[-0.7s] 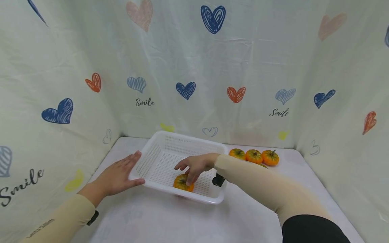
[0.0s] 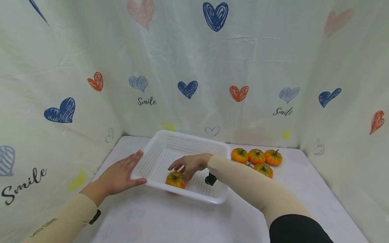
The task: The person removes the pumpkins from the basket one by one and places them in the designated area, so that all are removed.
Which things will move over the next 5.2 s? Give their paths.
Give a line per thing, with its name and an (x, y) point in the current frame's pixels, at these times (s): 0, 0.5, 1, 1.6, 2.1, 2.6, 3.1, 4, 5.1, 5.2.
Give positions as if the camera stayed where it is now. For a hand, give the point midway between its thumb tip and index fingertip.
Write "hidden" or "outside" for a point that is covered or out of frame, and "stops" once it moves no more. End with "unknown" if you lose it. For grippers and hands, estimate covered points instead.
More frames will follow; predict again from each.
small orange pumpkin: (176, 181) (173, 180) (172, 179) (172, 179) (172, 178) (171, 177) (180, 159) (227, 147) (271, 164) (276, 165)
right hand: (173, 179) (171, 180) (169, 181) (169, 181) (168, 181) (168, 179) (176, 160) (225, 146) (273, 164) (276, 165)

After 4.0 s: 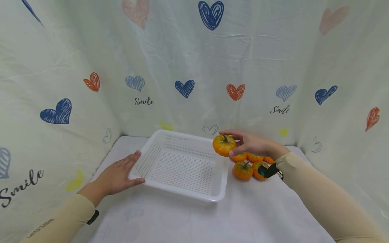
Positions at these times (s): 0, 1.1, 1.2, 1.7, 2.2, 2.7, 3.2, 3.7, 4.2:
small orange pumpkin: (224, 145) (269, 162) (273, 163) (283, 167) (282, 171) stops
right hand: (223, 145) (270, 162) (274, 163) (283, 167) (282, 171) stops

